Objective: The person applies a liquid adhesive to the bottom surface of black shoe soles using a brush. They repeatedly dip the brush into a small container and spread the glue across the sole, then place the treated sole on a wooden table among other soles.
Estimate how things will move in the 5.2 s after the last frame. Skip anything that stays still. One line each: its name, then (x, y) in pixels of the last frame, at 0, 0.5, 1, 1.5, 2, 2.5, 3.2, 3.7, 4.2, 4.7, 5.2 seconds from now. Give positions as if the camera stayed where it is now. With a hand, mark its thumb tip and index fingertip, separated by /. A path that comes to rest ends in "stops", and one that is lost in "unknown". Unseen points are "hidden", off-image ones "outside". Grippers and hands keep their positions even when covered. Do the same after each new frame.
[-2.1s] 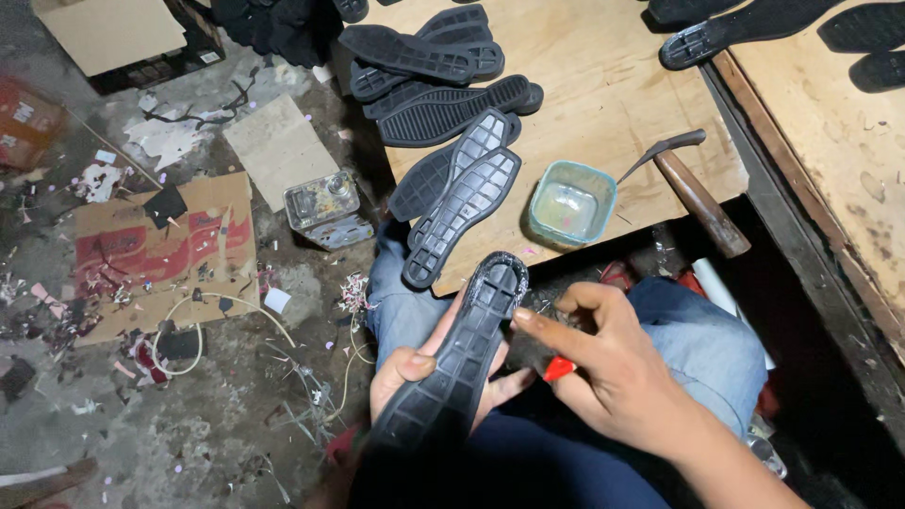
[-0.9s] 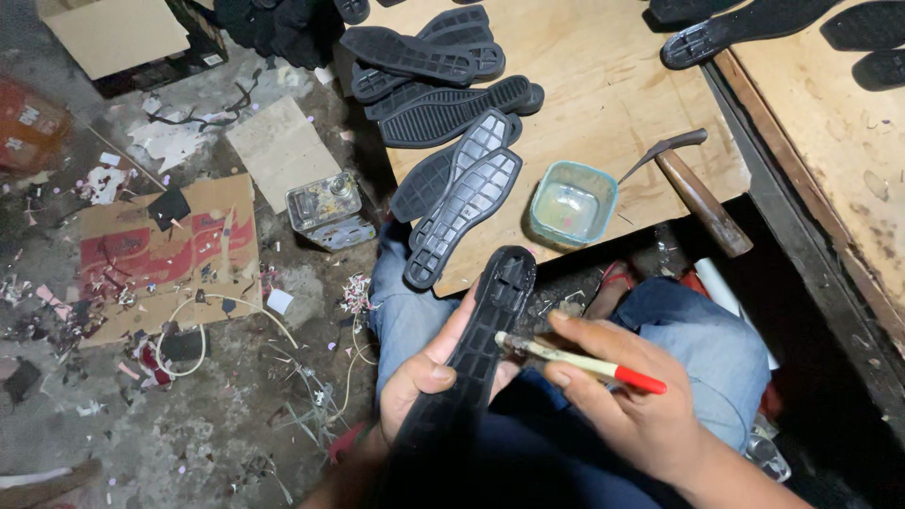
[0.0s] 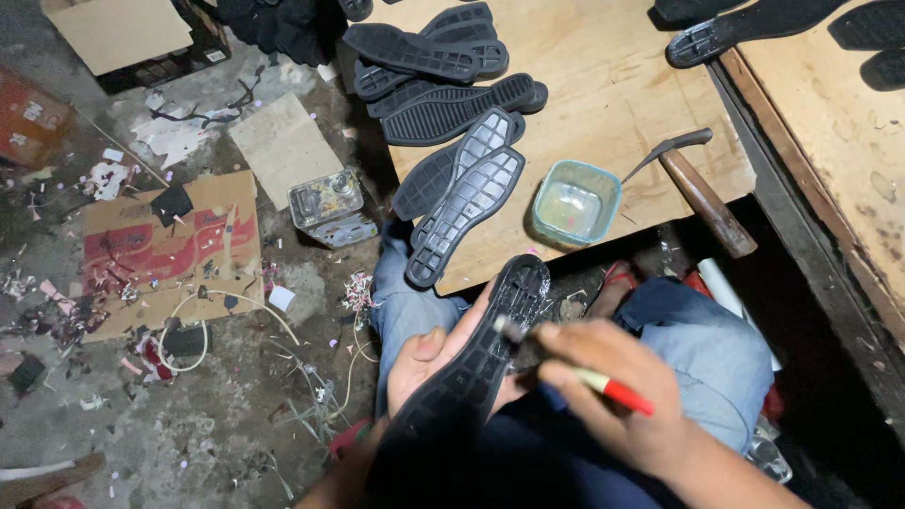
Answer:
black shoe sole: (467, 375) (463, 378) (436, 359) (452, 319) (485, 327) (489, 320) (506, 279) (505, 235) (504, 227) (564, 266) (534, 245)
red-tipped glue brush: (577, 369) (628, 214) (578, 202) (647, 268) (651, 310) (626, 347) (625, 367) (598, 414) (578, 430) (600, 360) (599, 403)
left hand: (436, 341)/(511, 284) (418, 323)/(495, 298) (397, 332)/(456, 293) (402, 337)/(478, 251) (420, 361)/(518, 258) (429, 349)/(518, 255) (445, 302)/(528, 207) (447, 269)/(506, 165) (457, 255)/(501, 156) (507, 265)/(575, 210) (481, 241)/(538, 178)
right hand: (544, 373)/(545, 333) (613, 224)/(611, 190) (571, 220)/(572, 192) (667, 265)/(634, 257) (625, 325)/(626, 302) (599, 362)/(597, 341) (599, 374)/(602, 349) (581, 426)/(580, 399) (556, 433)/(561, 410) (588, 379)/(584, 351) (590, 423)/(577, 396)

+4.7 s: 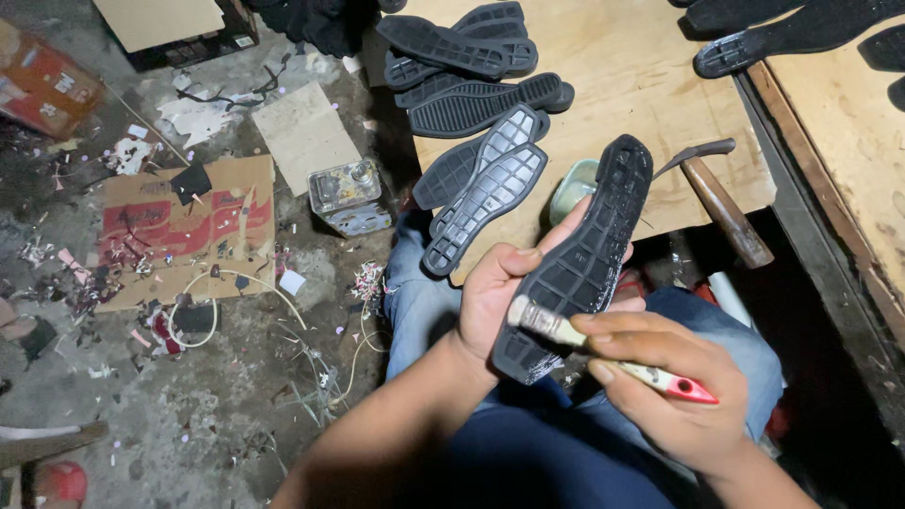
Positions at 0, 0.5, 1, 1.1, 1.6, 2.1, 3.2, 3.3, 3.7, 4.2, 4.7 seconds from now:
black shoe sole: (583, 260) (555, 238) (547, 221) (545, 215) (548, 241) (559, 247) (437, 274) (438, 287) (454, 294) (534, 301) (537, 278)
red-tipped glue brush: (614, 353) (610, 396) (655, 401) (640, 394) (583, 400) (594, 391) (612, 207) (599, 206) (656, 195) (658, 267) (620, 322)
left hand: (527, 255)/(596, 207) (503, 230)/(563, 173) (484, 210)/(551, 152) (479, 208)/(544, 150) (482, 205)/(552, 164) (481, 215)/(565, 180) (343, 244)/(454, 193) (349, 256)/(456, 211) (372, 263)/(461, 220) (467, 264)/(544, 211) (476, 263)/(527, 198)
right hand: (600, 372)/(599, 343) (599, 415)/(589, 387) (631, 405)/(635, 387) (620, 414)/(621, 383) (568, 419)/(567, 389) (563, 394)/(569, 370) (604, 215)/(609, 199) (590, 218)/(599, 200) (640, 200)/(646, 188) (635, 281)/(640, 255) (585, 322)/(595, 307)

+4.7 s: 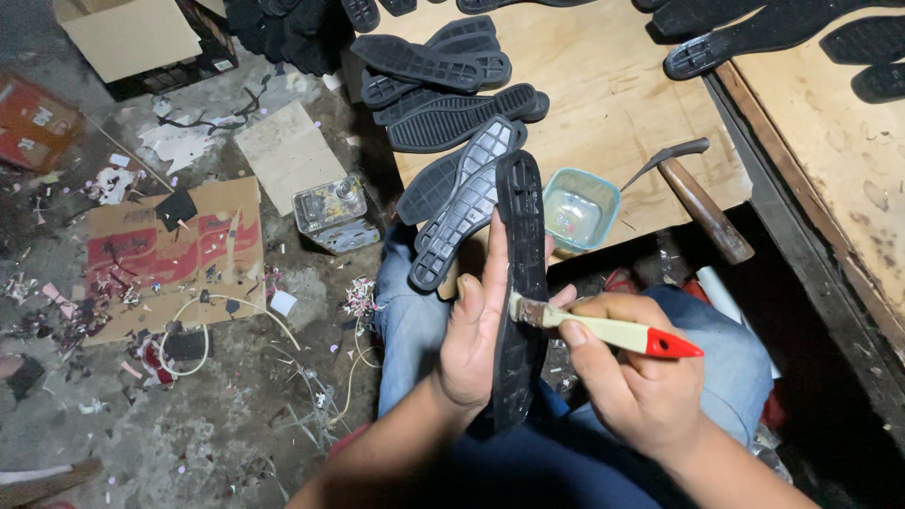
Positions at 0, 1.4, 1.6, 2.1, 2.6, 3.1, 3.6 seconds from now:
black shoe sole: (520, 290) (512, 354) (503, 353) (488, 346) (498, 325) (505, 269) (535, 270)
red-tipped glue brush: (605, 328) (634, 310) (683, 259) (689, 286) (577, 348) (545, 398) (559, 351)
left hand: (458, 279)/(507, 210) (428, 308)/(538, 274) (414, 320)/(531, 278) (402, 302)/(517, 269) (420, 268)/(523, 249) (430, 215)/(516, 178) (456, 217)/(540, 184)
right hand: (572, 330)/(581, 314) (604, 315)/(619, 288) (648, 259)/(664, 246) (650, 281)/(662, 265) (550, 354)/(554, 339) (539, 400)/(531, 380) (532, 352)/(538, 334)

